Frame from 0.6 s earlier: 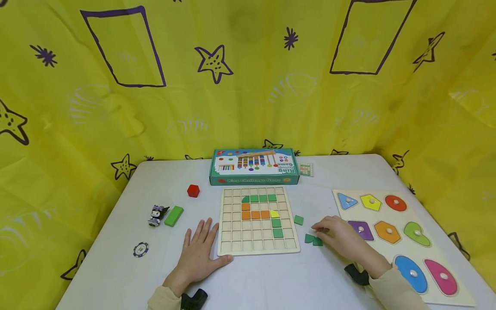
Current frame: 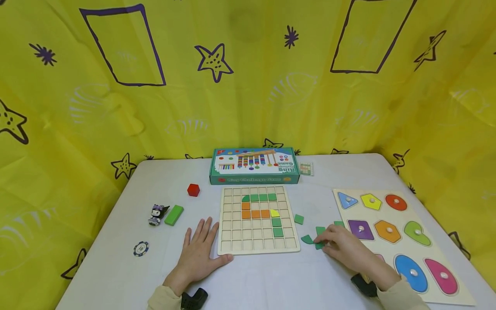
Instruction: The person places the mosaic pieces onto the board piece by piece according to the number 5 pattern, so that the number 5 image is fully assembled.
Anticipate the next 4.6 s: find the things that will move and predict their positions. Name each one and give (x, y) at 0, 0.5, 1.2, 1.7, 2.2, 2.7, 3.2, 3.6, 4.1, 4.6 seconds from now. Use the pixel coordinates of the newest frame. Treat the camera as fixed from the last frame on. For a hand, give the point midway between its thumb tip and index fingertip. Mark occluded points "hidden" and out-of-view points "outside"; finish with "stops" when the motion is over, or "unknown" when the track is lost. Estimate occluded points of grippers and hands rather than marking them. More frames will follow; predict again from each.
green quarter-circle mosaic piece: (319, 245) (318, 242) (317, 244) (283, 241) stops
green square mosaic piece: (320, 230) (320, 230) (320, 230) (320, 230) (320, 230) (320, 230) (320, 230) (318, 230) (316, 231) (268, 243)
right hand: (322, 247) (323, 246) (319, 246) (286, 246) (281, 243) (280, 243) (282, 242) (314, 229) (317, 233) (274, 247)

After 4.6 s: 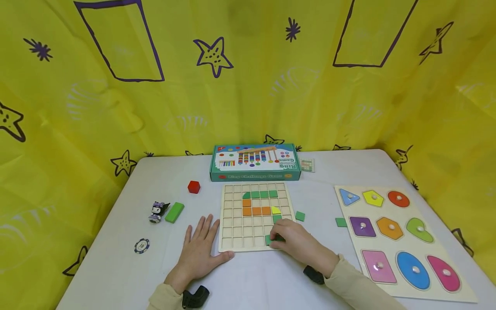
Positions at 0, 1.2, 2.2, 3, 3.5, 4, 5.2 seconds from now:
green square mosaic piece: (341, 222) (341, 222) (259, 240) stops
green quarter-circle mosaic piece: (307, 237) (307, 237) (307, 237) (307, 237) (306, 234) (273, 234) (249, 240)
right hand: (275, 245) (343, 225) (263, 244) (310, 232) (311, 236) (277, 237) (284, 222)

